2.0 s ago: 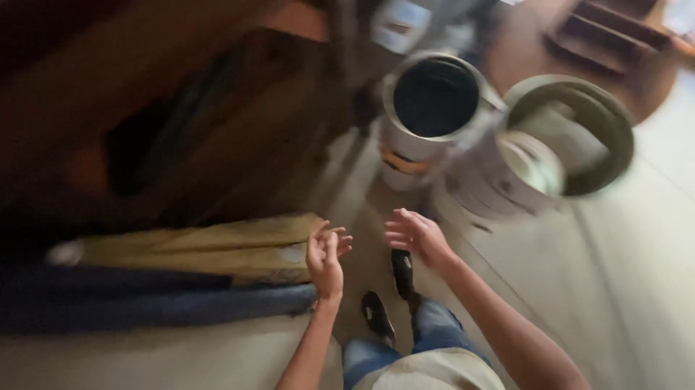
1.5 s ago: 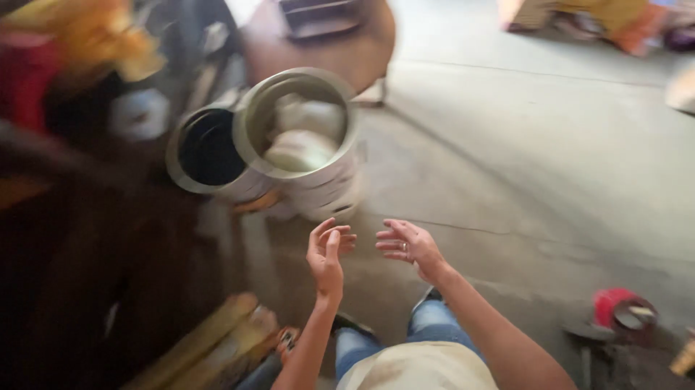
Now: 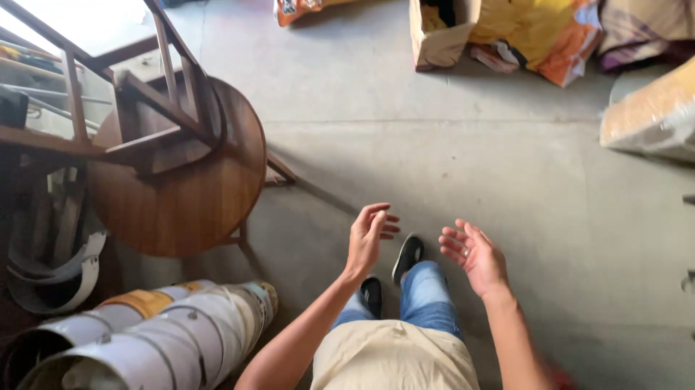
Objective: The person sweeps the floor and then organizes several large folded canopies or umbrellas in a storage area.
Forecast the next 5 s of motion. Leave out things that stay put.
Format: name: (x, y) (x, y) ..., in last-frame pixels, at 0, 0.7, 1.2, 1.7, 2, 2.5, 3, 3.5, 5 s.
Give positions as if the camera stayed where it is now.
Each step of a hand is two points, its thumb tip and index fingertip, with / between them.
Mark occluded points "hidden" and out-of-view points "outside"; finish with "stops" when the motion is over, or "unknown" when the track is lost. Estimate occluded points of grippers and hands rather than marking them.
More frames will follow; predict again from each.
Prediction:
left hand: (381, 212)/(388, 205) (382, 22)/(384, 23) outside outside outside outside outside outside outside
right hand: (471, 227)/(459, 223) outside outside outside outside outside outside outside outside

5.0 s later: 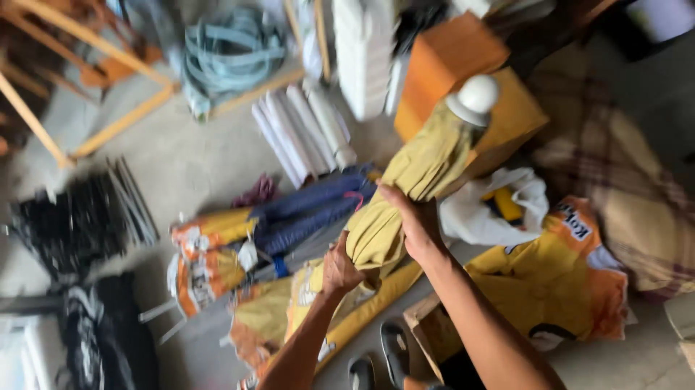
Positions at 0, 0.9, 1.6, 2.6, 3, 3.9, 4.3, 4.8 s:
olive-yellow folded umbrella: (378, 230) (558, 272) outside hidden hidden hidden hidden hidden
left hand: (374, 264)/(350, 227) (642, 313)/(647, 298) outside unknown
right hand: (394, 184)/(399, 172) outside outside unknown

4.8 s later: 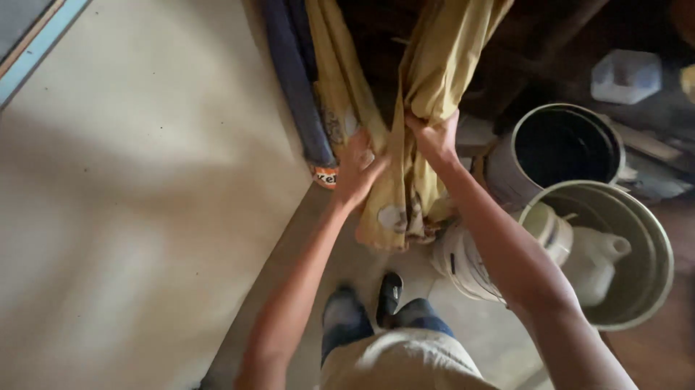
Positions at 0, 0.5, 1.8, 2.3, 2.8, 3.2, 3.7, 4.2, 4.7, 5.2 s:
olive-yellow folded umbrella: (424, 125) (429, 69) (382, 45) (389, 50) (366, 12) (367, 84) (367, 84) (367, 84) hidden hidden
left hand: (391, 157)/(375, 122) (446, 25)/(425, 8) outside outside (353, 12)/outside (362, 24)/(357, 17) (437, 100)/(448, 88) (522, 334)/(545, 326) outside outside
right hand: (406, 114)/(421, 92) (409, 85)/(423, 65) (375, 80)/(402, 70) (372, 89)/(387, 81) (361, 48)/(389, 37) (382, 48)/(403, 47) (452, 135)/(463, 142) outside/(523, 388) outside outside

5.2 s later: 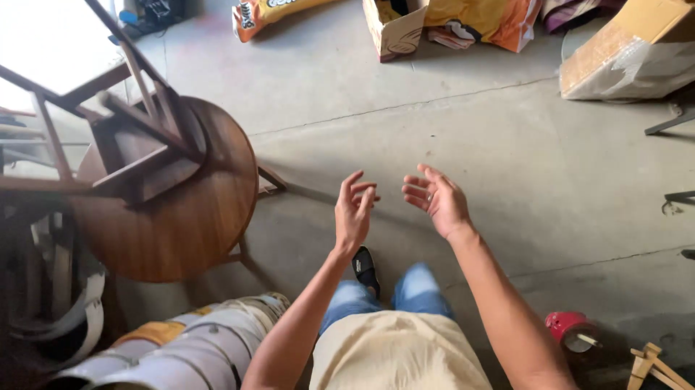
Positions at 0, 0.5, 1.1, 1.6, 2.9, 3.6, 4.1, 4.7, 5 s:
bright yellow folded umbrella: (288, 9) (288, 9) (288, 9) (288, 9) (341, 27) outside outside outside outside
left hand: (371, 189)/(360, 171) (375, 50)/(366, 42) outside outside (318, 1)/outside outside outside outside outside
right hand: (432, 172)/(420, 168) (428, 44)/(418, 50) outside outside outside outside outside outside outside

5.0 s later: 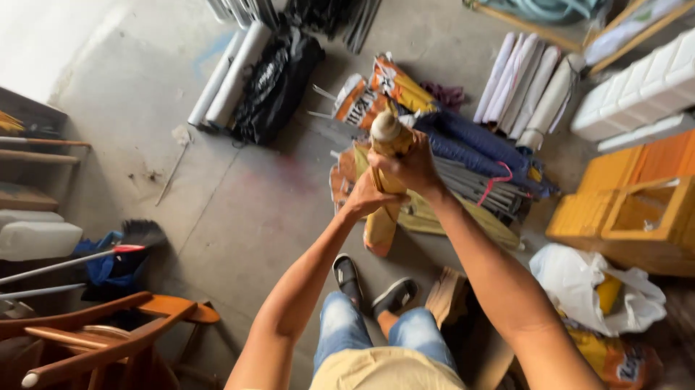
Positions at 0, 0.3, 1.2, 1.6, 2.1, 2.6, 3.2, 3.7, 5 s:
bright yellow folded umbrella: (386, 190) (381, 188) (287, 279) outside outside outside outside outside outside
left hand: (401, 206)/(396, 174) (395, 192)/(388, 169) (326, 273)/(297, 270) outside outside outside outside outside outside
right hand: (368, 166)/(368, 150) (368, 154)/(384, 138) (205, 319)/(206, 274) outside outside outside outside outside outside

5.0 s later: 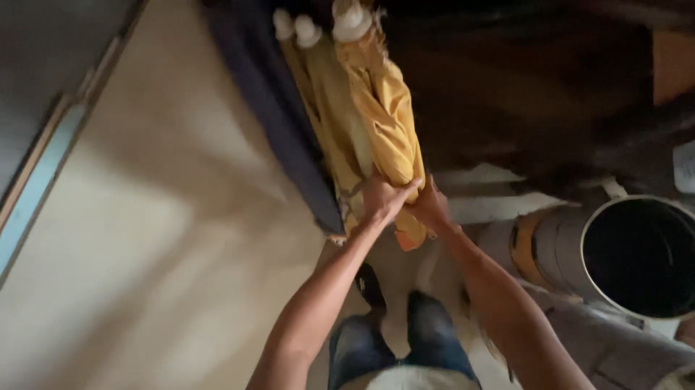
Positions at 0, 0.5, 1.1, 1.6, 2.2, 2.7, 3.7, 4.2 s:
bright yellow folded umbrella: (394, 146) (369, 121) (373, 126) (377, 120) (383, 134) (383, 134) hidden hidden
left hand: (422, 180)/(391, 163) (395, 139)/(378, 146) (386, 144)/(363, 133) (393, 140)/(364, 129) (428, 219)/(417, 200) outside outside outside
right hand: (394, 202)/(420, 173) (378, 172)/(398, 137) (376, 157)/(401, 126) (383, 154)/(413, 129) (449, 230)/(466, 224) outside outside outside

